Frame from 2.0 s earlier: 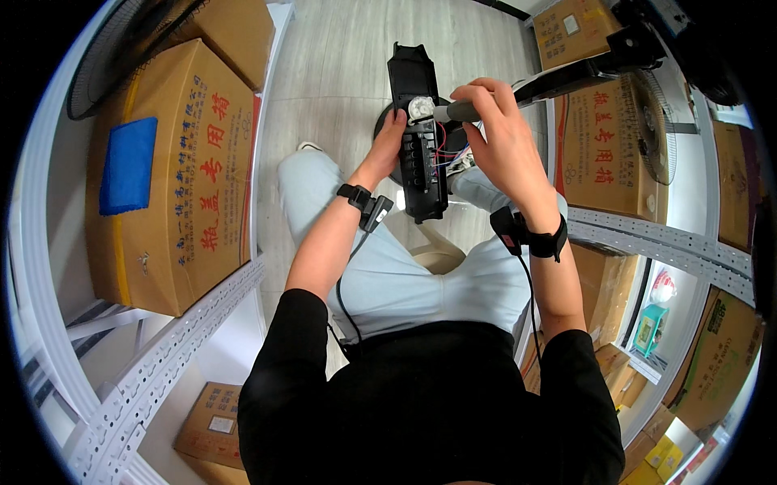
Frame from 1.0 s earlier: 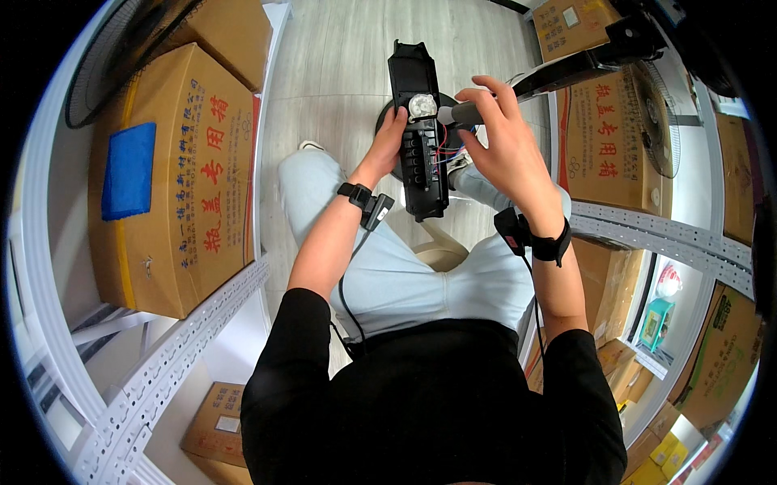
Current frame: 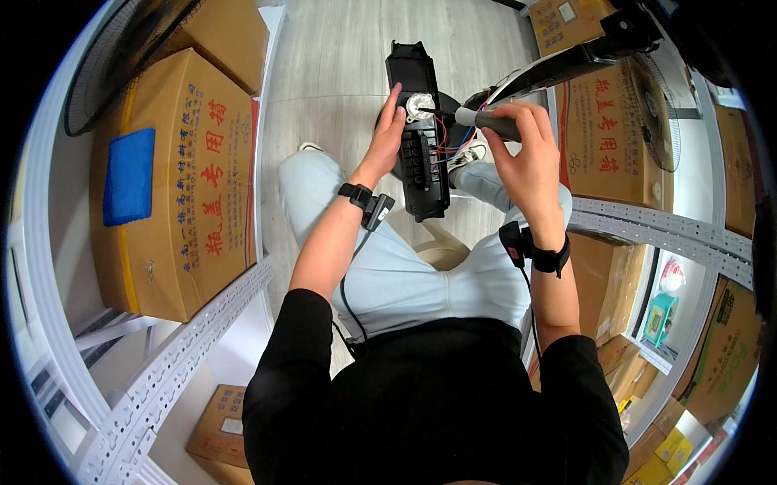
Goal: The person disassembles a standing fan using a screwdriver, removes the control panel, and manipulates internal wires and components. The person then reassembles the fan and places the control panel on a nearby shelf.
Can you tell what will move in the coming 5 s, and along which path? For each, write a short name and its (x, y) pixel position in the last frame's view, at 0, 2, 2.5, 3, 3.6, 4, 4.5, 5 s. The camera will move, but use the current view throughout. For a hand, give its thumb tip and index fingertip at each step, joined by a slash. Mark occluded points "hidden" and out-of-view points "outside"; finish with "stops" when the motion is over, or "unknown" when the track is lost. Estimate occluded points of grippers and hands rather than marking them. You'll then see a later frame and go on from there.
grey-handled screwdriver: (478, 120) (454, 82) (538, 113) (487, 113) (476, 116) stops
left hand: (403, 107)/(398, 85) (424, 128)/(417, 96) (415, 118)/(409, 103) (413, 119)/(415, 108) stops
right hand: (491, 130)/(500, 113) (436, 84)/(446, 82) (513, 104)/(514, 108) (494, 119)/(502, 105) (481, 129)/(490, 111) (481, 123)/(493, 108) (477, 112)/(494, 105) (476, 120)/(494, 105)

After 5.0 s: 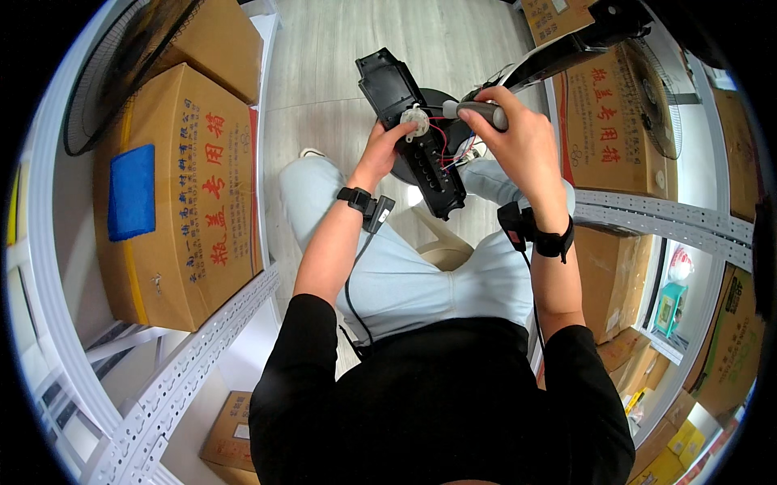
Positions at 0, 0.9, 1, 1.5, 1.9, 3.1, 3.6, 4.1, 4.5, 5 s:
grey-handled screwdriver: (465, 112) (467, 103) (469, 103) (470, 103) (469, 101) (476, 102) (475, 105) (484, 105) (483, 105) (423, 112)
right hand: (468, 118)/(486, 101) (464, 104)/(475, 79) (469, 107)/(478, 83) (475, 108)/(481, 85) (473, 112)/(479, 81) (488, 108)/(497, 90) (487, 110)/(501, 92) (496, 102)/(522, 82) (458, 107)/(470, 100) (412, 119)/(420, 109)

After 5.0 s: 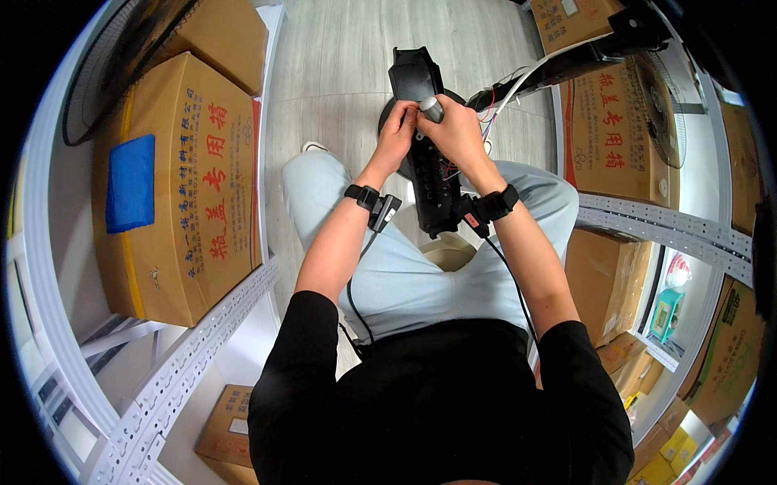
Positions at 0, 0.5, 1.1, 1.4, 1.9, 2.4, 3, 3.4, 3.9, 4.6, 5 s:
black fan control panel: (426, 143) (424, 141) (423, 145) (417, 137) (412, 133) (408, 129) (403, 114) (400, 110) (405, 111) stops
grey-handled screwdriver: (432, 110) (445, 88) (424, 123) (455, 107) (455, 110) (499, 134) (462, 145) (507, 143) (488, 141) (462, 135) (461, 133)
round white timer mechanism: (425, 120) (426, 120) (417, 117) (440, 104) stops
left hand: (413, 109)/(421, 109) (413, 108)/(420, 104) (406, 106)/(410, 87) (397, 101)/(396, 82) (386, 99)/(384, 79) (376, 96)/(366, 75) (400, 109)/(390, 90) (411, 118)/(398, 95) (417, 119)/(411, 99) (417, 118)/(415, 105) (419, 120)/(416, 106)
right hand: (421, 117)/(430, 107) (431, 93)/(432, 81) (417, 140)/(424, 104) (433, 117)/(453, 86) (441, 118)/(451, 86) (477, 139)/(485, 136) (448, 153)/(452, 137) (485, 145)/(498, 140) (496, 149)/(508, 133) (464, 147)/(479, 129) (466, 145)/(478, 126)

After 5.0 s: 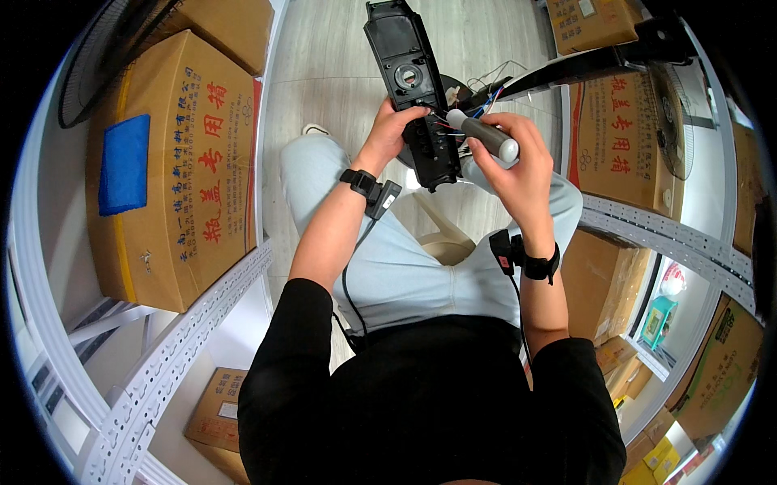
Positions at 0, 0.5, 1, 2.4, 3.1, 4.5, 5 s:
grey-handled screwdriver: (471, 126) (470, 121) (467, 112) (472, 102) (472, 101) (487, 101) (499, 102)
right hand: (475, 140)/(489, 121) (467, 133)/(484, 118) (472, 115)/(481, 95) (484, 109)/(478, 81) (477, 111)/(478, 80) (505, 108)/(513, 87) (516, 101)/(537, 82)

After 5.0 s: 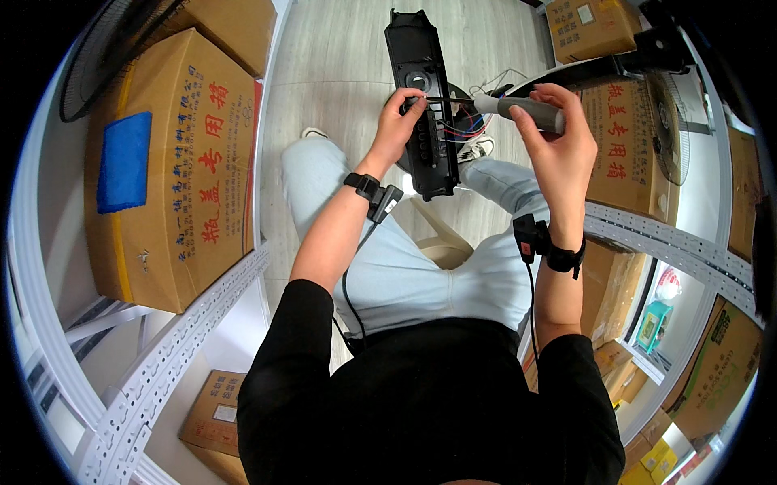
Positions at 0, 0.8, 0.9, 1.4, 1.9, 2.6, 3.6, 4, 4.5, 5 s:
black fan control panel: (422, 104) (426, 107) (428, 106) (429, 109) (430, 108) (410, 101) (406, 100) (407, 100) (402, 101) (400, 98)
grey-handled screwdriver: (501, 108) (450, 99) (453, 97) (461, 81) (477, 79) (510, 152) (492, 166) (488, 168) (474, 182) (472, 182)
left hand: (424, 101)/(424, 95) (423, 101)/(428, 99) (426, 102)/(430, 100) (429, 105)/(428, 102) (433, 109)/(431, 101) (421, 106)/(408, 83) (420, 104)/(407, 83) (420, 104)/(406, 82) (417, 103)/(403, 82) (414, 102)/(397, 81)
right hand: (517, 108)/(538, 89) (422, 104)/(428, 100) (426, 103)/(431, 101) (436, 75)/(436, 79) (458, 55)/(459, 55) (519, 142)/(523, 139) (491, 163)/(502, 156) (486, 170)/(498, 159) (471, 193)/(476, 176) (468, 195)/(474, 176)

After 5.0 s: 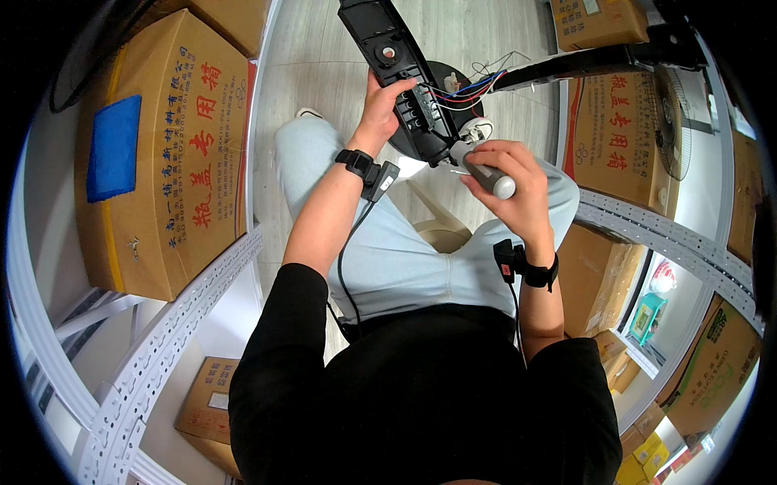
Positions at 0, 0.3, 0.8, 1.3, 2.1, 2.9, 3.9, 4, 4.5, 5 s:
grey-handled screwdriver: (475, 164) (480, 149) (482, 145) (481, 144) (481, 143) stops
left hand: (414, 82)/(396, 60) (415, 82)/(399, 61) (417, 82)/(402, 60) (417, 83)/(406, 62) (419, 83)/(408, 60) stops
right hand: (470, 177)/(477, 158) (473, 159)/(492, 139) (482, 149)/(512, 142) (486, 154)/(495, 142) (479, 146)/(506, 127) (491, 148)/(498, 129) (491, 150)/(495, 126) (498, 151)/(498, 125) (495, 155)/(503, 124) (493, 150)/(510, 122)

